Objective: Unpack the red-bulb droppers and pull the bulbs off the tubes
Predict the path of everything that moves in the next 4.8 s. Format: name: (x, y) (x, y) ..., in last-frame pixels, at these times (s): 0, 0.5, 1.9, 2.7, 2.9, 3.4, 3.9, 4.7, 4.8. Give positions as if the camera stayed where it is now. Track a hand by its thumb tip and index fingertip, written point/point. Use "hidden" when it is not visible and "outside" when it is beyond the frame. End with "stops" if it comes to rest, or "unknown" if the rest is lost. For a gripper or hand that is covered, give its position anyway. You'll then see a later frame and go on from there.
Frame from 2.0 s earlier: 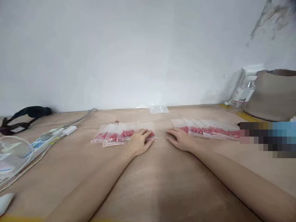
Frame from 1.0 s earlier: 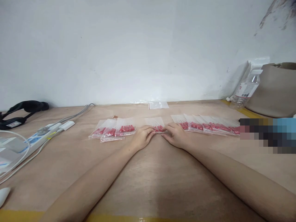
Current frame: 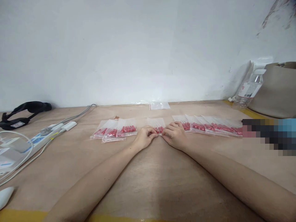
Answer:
clear zip bag: (156, 125) (156, 125) (159, 139) (159, 135) stops
left hand: (158, 134)/(158, 136) (158, 132)/(159, 134) (154, 131)/(154, 125) (159, 141)/(158, 128) (159, 141)/(158, 128) (158, 141)/(157, 126) (159, 141)/(158, 127) stops
right hand: (163, 133)/(164, 135) (161, 132)/(160, 134) (171, 132)/(169, 134) (163, 141)/(161, 133) (162, 139)/(159, 135) (162, 140)/(161, 135) (164, 139)/(162, 138) (164, 142)/(163, 139) (165, 139)/(165, 139)

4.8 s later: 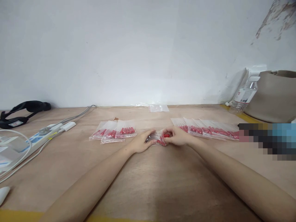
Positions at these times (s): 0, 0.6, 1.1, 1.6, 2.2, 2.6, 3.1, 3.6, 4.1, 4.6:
clear zip bag: (156, 138) (149, 131) (147, 130) (154, 136) (154, 139) (153, 140) (153, 136) (147, 137) (146, 134) (146, 142)
bunch of red-bulb droppers: (165, 135) (179, 117) (175, 122) (171, 129) stops
bunch of red-bulb droppers: hidden (152, 134) (152, 134) (152, 134) (156, 140) (160, 140) (166, 130) (173, 121) hidden hidden
left hand: (157, 141)/(157, 131) (151, 137)/(149, 129) (150, 136)/(146, 130) (154, 143)/(153, 130) (155, 144)/(155, 132) (155, 146)/(157, 134) (154, 145)/(154, 130) (154, 136)/(152, 136) (156, 138)/(157, 132) (148, 132)/(145, 126)
right hand: (164, 141)/(163, 141) (177, 118)/(178, 115) (169, 134)/(164, 132) (167, 133)/(163, 134) (162, 142)/(161, 140) (161, 143)/(163, 144) (167, 131)/(165, 131) (173, 122)/(171, 121) (165, 135)/(165, 130) (165, 135)/(163, 131)

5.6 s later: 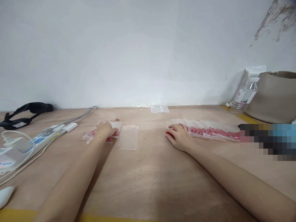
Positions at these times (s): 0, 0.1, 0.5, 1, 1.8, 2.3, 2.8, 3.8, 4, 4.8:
clear zip bag: (113, 129) (112, 130) (127, 118) (153, 134) (153, 132) (153, 132) (153, 132) (158, 141) stops
left hand: (117, 129)/(108, 125) (115, 129)/(106, 124) (120, 116)/(122, 110) (154, 134)/(152, 128) (158, 140)/(159, 142) (158, 141)/(158, 142) (159, 140)/(160, 141) (156, 138)/(159, 136) (156, 142)/(159, 136) (155, 146)/(157, 138)
right hand: (168, 134)/(167, 133) (168, 134)/(167, 133) (168, 134)/(166, 134) (163, 139)/(162, 141) (164, 138)/(164, 140) (164, 139)/(162, 141) (162, 138)/(160, 141) (167, 141)/(168, 144) (167, 140)/(163, 141) (165, 143)/(161, 133)

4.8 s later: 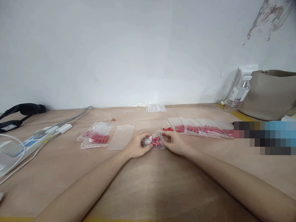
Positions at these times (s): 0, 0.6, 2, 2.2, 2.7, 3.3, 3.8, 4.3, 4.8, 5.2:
clear zip bag: (154, 141) (154, 145) (156, 145) (156, 147) (152, 149) (152, 149) (152, 148) (152, 149) (152, 149) (154, 150)
bunch of red-bulb droppers: hidden (155, 144) (179, 117) (170, 116) (159, 128) (169, 128) stops
bunch of red-bulb droppers: hidden hidden (154, 149) (154, 149) (154, 149) (154, 149) (154, 149) (155, 149) (158, 149) (165, 148)
left hand: (152, 145)/(153, 138) (152, 148)/(154, 139) (153, 148)/(154, 140) (154, 148)/(155, 142) (153, 121)/(157, 124) (155, 125)/(156, 123) (154, 153)/(157, 140) (155, 156)/(158, 141) (155, 158)/(159, 142) (155, 159)/(160, 144)
right hand: (161, 142)/(157, 133) (160, 148)/(154, 143) (184, 114)/(183, 113) (171, 118)/(171, 114) (159, 132)/(157, 130) (170, 135)/(170, 137) (159, 156)/(156, 148) (160, 152)/(161, 151) (164, 153)/(164, 153) (168, 154)/(168, 151)

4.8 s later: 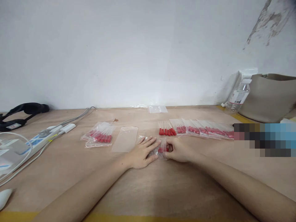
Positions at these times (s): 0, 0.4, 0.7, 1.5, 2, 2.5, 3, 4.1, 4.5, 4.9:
clear zip bag: (155, 149) (157, 150) (158, 150) (154, 155) (129, 133) stops
clear zip bag: (102, 136) (102, 136) (102, 136) (102, 136) (102, 136) (104, 136) (102, 133) (155, 149) (151, 151) (158, 153)
bunch of red-bulb droppers: (161, 149) (168, 148) (174, 144) (168, 125) hidden hidden hidden (169, 128) stops
left hand: (158, 158)/(162, 142) (158, 158)/(163, 144) (158, 158)/(162, 143) (152, 146)/(147, 147) (125, 129)/(131, 126) (116, 127)/(109, 123) (103, 127)/(97, 115) (140, 137)/(140, 129) (140, 132)/(140, 128) (159, 154)/(165, 141)
right hand: (166, 153)/(166, 153) (170, 154)/(170, 151) (178, 148)/(175, 144) (170, 128)/(165, 126) (167, 133)/(166, 130) (168, 145)/(164, 143) (168, 145)/(164, 143) (174, 143)/(170, 145) (166, 148)/(168, 150) (167, 146)/(167, 150)

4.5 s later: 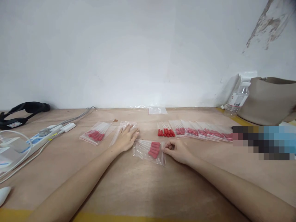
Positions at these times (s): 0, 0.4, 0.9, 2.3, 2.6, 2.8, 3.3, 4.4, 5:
clear zip bag: (149, 152) (156, 154) (152, 161) (149, 159) (149, 160) (151, 160) (152, 158) (155, 154) (156, 153)
bunch of red-bulb droppers: hidden hidden hidden hidden hidden hidden hidden (157, 151) (162, 146)
left hand: (139, 133)/(140, 129) (157, 155)/(164, 142) (157, 151)/(164, 146) (155, 146)/(157, 148) (155, 147)/(157, 151) (155, 147)/(158, 151) (153, 144)/(157, 148) (155, 159)/(157, 144) (154, 155)/(155, 143)
right hand: (164, 149)/(167, 151) (166, 147)/(165, 151) (167, 155)/(162, 154) (162, 148)/(161, 152) (164, 151)/(161, 154) (165, 149)/(165, 152) (171, 152)/(168, 153) (162, 156)/(159, 148) (163, 151)/(161, 146)

